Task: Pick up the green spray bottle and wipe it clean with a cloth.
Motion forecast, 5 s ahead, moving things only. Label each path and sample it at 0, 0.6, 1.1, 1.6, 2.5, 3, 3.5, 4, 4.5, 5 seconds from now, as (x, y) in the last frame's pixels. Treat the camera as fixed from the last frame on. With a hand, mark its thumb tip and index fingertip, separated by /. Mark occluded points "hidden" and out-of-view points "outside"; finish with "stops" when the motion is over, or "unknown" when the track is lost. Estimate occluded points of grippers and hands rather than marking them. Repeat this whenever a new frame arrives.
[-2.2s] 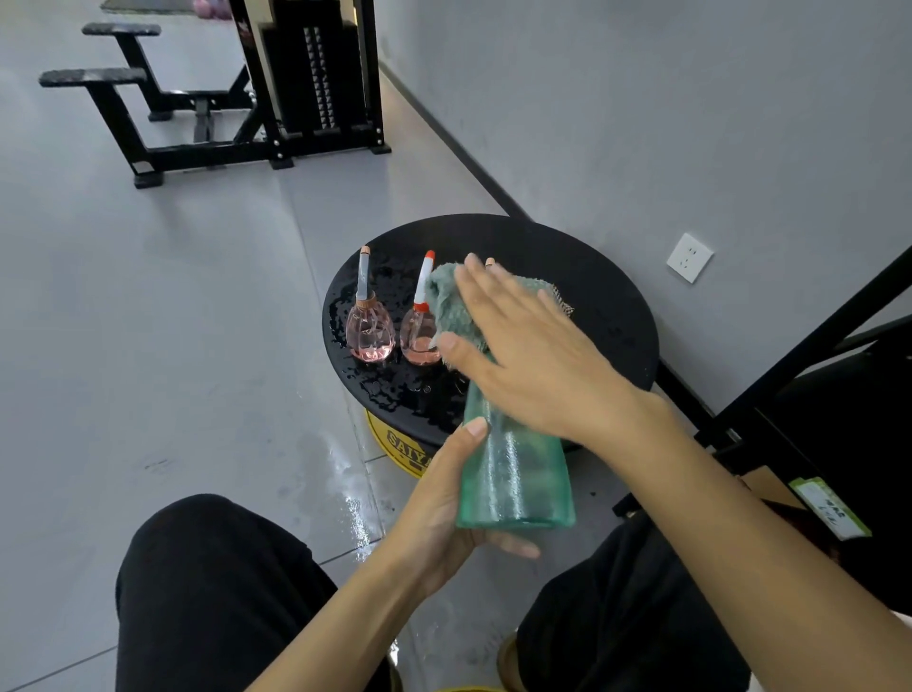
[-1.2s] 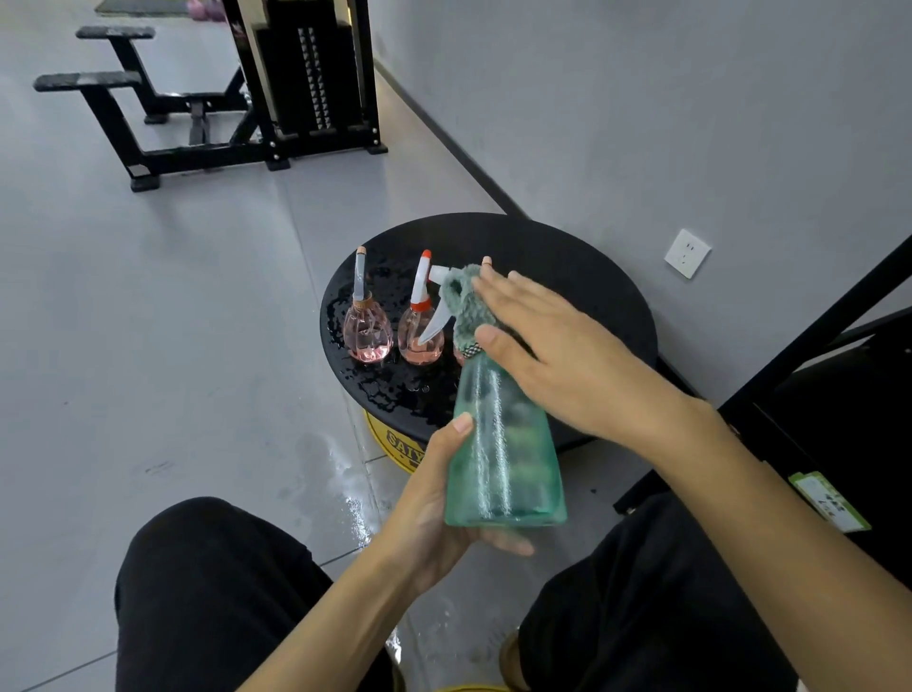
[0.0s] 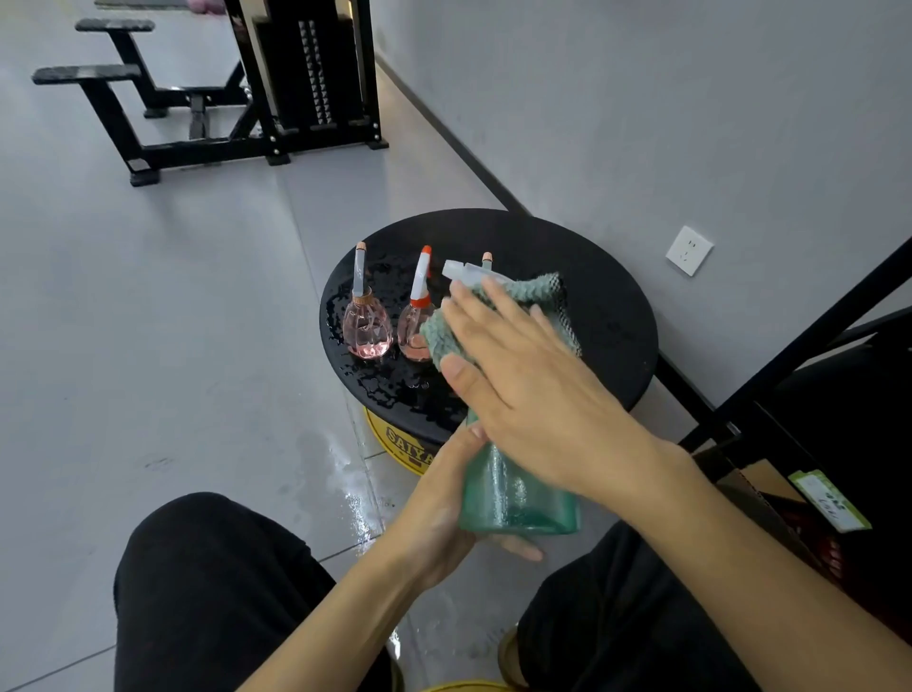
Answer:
green spray bottle: (513, 482) (518, 449) (520, 446) (529, 441) (521, 434) (511, 429) (509, 429) (517, 445) (515, 442) (511, 434)
green cleaning cloth: (520, 300) (467, 321) (478, 320) (489, 298) (471, 294) (464, 318) (490, 313) (471, 314) (456, 307) (473, 315)
left hand: (508, 420)/(545, 427) (507, 428)/(544, 419) (502, 434)/(552, 434) (526, 439)/(552, 428) (507, 423)/(555, 434) (498, 417)/(556, 429) (496, 417)/(552, 429) (514, 432)/(541, 422) (503, 436)/(541, 433) (497, 429)/(549, 437)
right hand: (446, 350)/(446, 290) (462, 334)/(472, 266) (491, 320)/(509, 264) (510, 309)/(502, 248) (495, 304)/(467, 255) (493, 326)/(458, 289) (507, 353)/(471, 306) (483, 321)/(462, 271) (479, 304)/(460, 254) (501, 319)/(475, 274)

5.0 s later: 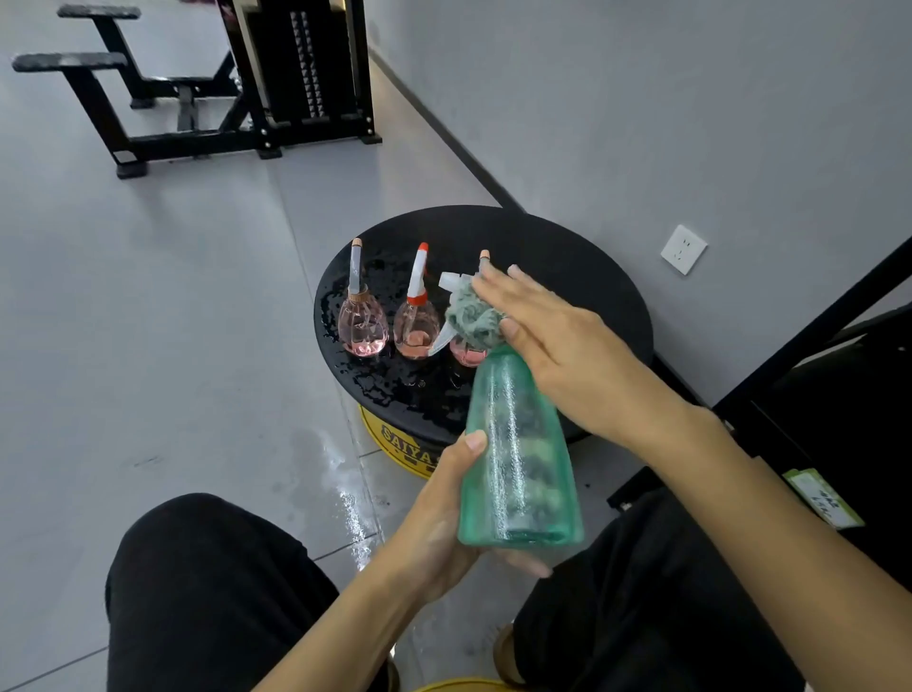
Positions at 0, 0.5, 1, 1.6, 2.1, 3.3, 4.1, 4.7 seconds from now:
green spray bottle: (514, 435) (510, 444) (466, 388) (474, 416) (476, 386) (488, 395) (470, 344) (459, 382)
green cleaning cloth: (475, 314) (489, 326) (490, 402) (469, 386) (480, 400) (493, 380) (470, 427) (475, 415)
left hand: (502, 431)/(551, 437) (503, 421)/(557, 424) (450, 397)/(514, 411) (459, 396)/(505, 393) (441, 375)/(516, 384) (456, 377)/(520, 382) (433, 370)/(500, 378) (427, 371)/(498, 383)
right hand: (504, 318)/(477, 272) (498, 343)/(474, 284) (513, 427)/(479, 366) (490, 405)/(483, 325) (496, 402)/(484, 326) (519, 375)/(502, 295) (478, 454)/(459, 359) (495, 427)/(496, 341)

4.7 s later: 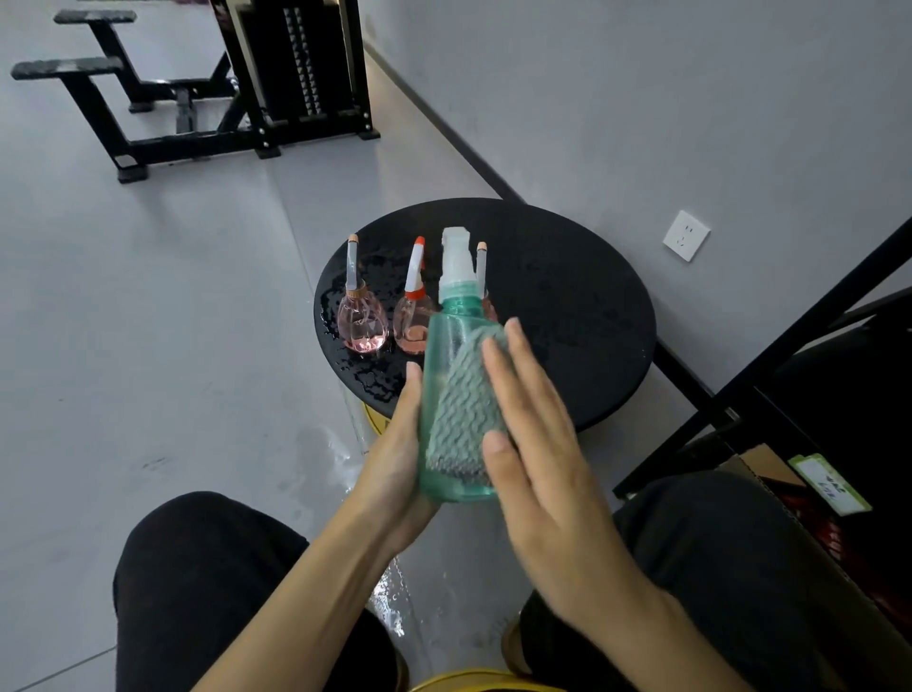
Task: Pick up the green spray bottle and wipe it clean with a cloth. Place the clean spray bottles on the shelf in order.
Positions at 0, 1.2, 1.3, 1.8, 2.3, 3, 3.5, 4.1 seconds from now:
green spray bottle: (450, 374) (523, 339) (545, 326) (558, 311) (538, 312) (562, 256) stops
green cleaning cloth: (466, 407) (547, 386) (564, 382) (600, 354) (593, 348) (583, 316) (568, 331) (579, 332)
left hand: (420, 364)/(492, 374) (508, 311)/(546, 334) (568, 333)/(550, 336) (563, 322)/(550, 314) (548, 327)/(528, 305) (581, 285)/(586, 292) (570, 279)/(576, 285) (572, 320)/(558, 300)
right hand: (486, 418)/(485, 331) (545, 404)/(573, 332) (566, 397)/(591, 333) (615, 354)/(612, 315) (606, 346)/(601, 312) (594, 316)/(599, 277) (592, 303)/(575, 249) (607, 295)/(602, 319)

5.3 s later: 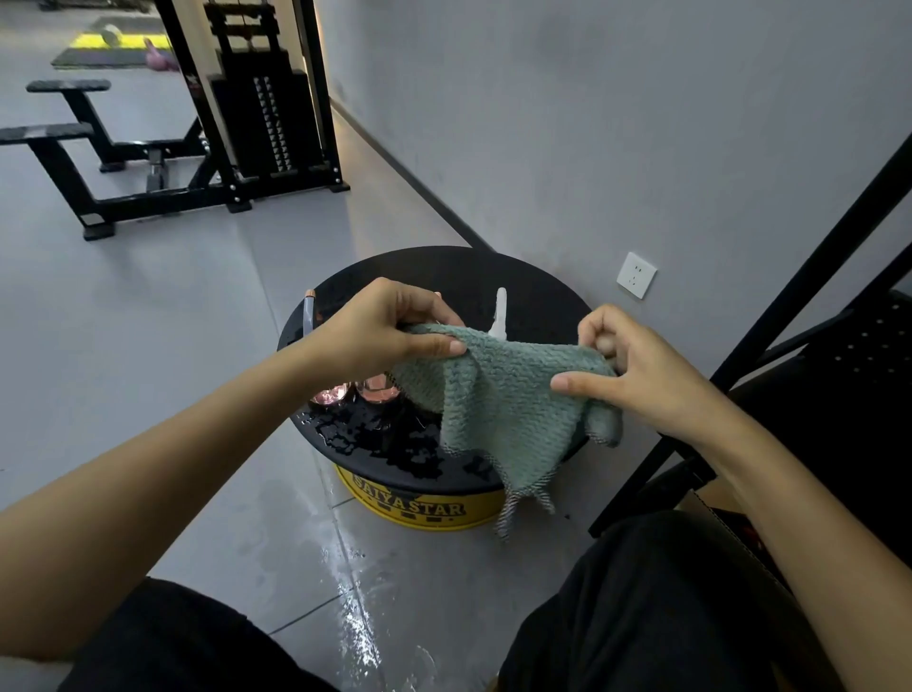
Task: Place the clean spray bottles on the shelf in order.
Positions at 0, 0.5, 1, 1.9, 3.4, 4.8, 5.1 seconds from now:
green cleaning cloth: (510, 399) (485, 386) (459, 400) (477, 422) (479, 403) (558, 398) (563, 419)
left hand: (465, 346)/(470, 336) (475, 317)/(474, 327) (479, 340)/(478, 348) (455, 358)/(457, 365) (449, 370)/(448, 370) (551, 398)/(562, 360) (547, 412)/(547, 372)
right hand: (543, 380)/(577, 357) (559, 363)/(571, 368) (528, 397)/(527, 416) (551, 412)/(554, 402) (571, 388)/(570, 387) (598, 370)/(562, 386) (587, 395)/(583, 392)

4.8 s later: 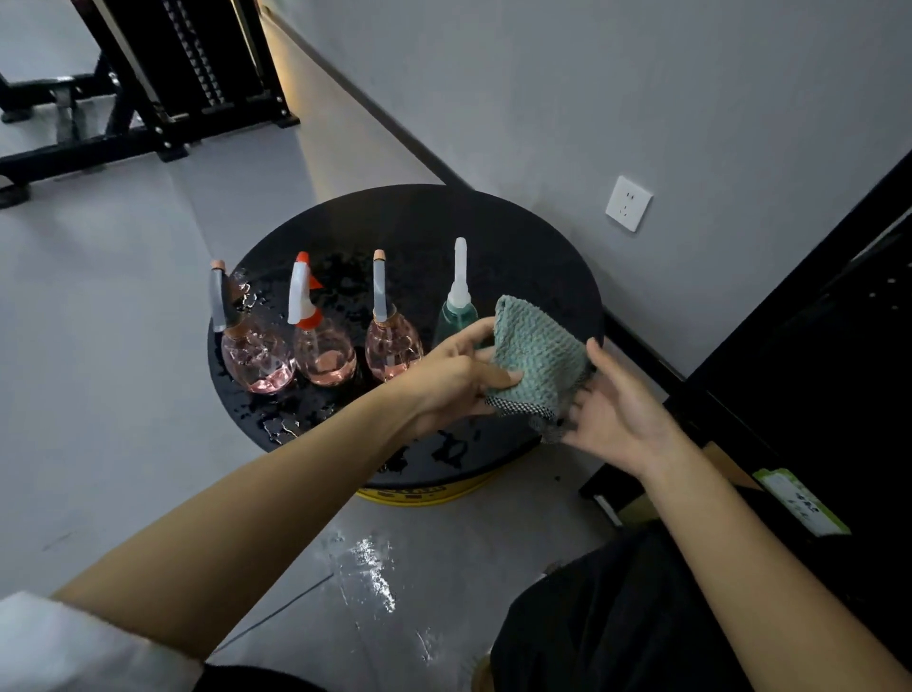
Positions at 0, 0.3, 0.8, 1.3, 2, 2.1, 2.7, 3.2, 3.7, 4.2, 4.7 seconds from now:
green spray bottle: (457, 317) (457, 317) (457, 317) (457, 317) (459, 329) (459, 330) (557, 339) (911, 454) outside outside outside
left hand: (521, 386)/(534, 333) (523, 388)/(522, 339) (513, 390)/(501, 350) (468, 358)/(477, 339) (470, 317)/(463, 294) (470, 318)/(463, 296) (581, 325)/(580, 276) outside outside outside outside
right hand: (581, 342)/(537, 361) (571, 363)/(566, 358) (566, 372)/(564, 358) (536, 343)/(535, 329) (515, 358)/(504, 359) (516, 358)/(506, 359) (655, 353)/(635, 345) outside outside outside outside

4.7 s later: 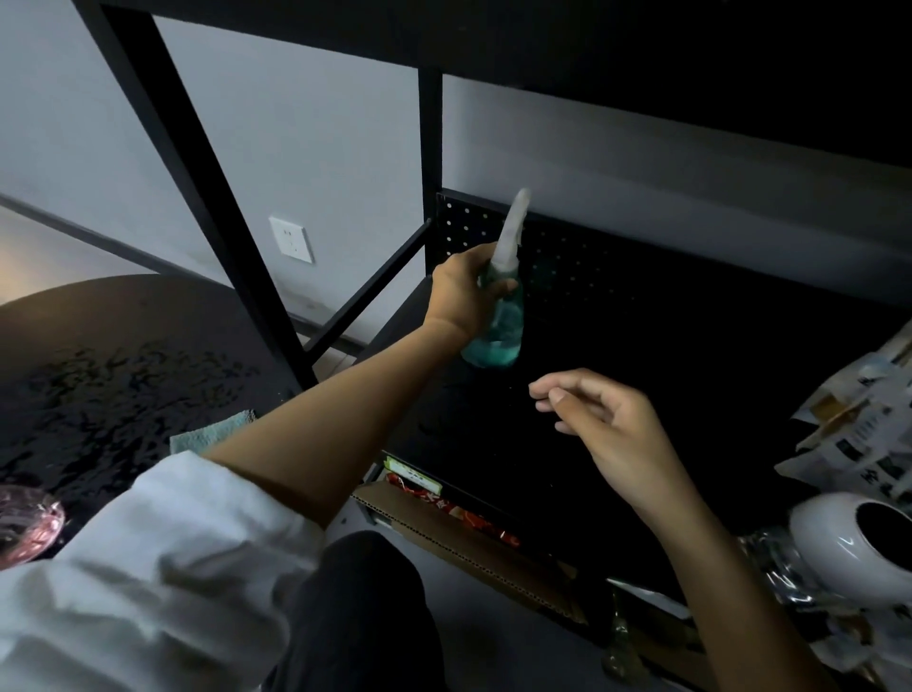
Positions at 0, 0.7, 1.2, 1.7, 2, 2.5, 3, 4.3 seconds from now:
green spray bottle: (497, 314) (495, 296) stops
pink spray bottle with grey trigger: (21, 522) (21, 522) (21, 522) (21, 522) (21, 522) (11, 514) outside (495, 402)
left hand: (510, 283)/(505, 259) (312, 337)/(333, 330) (36, 489)/(51, 476) outside outside outside outside (522, 375)/(507, 340)
right hand: (551, 391)/(529, 388) (394, 396)/(364, 399) (129, 464)/(84, 480) (1, 534)/outside (18, 534)/outside (31, 530)/outside (83, 498)/(33, 513) (589, 439)/(566, 438)

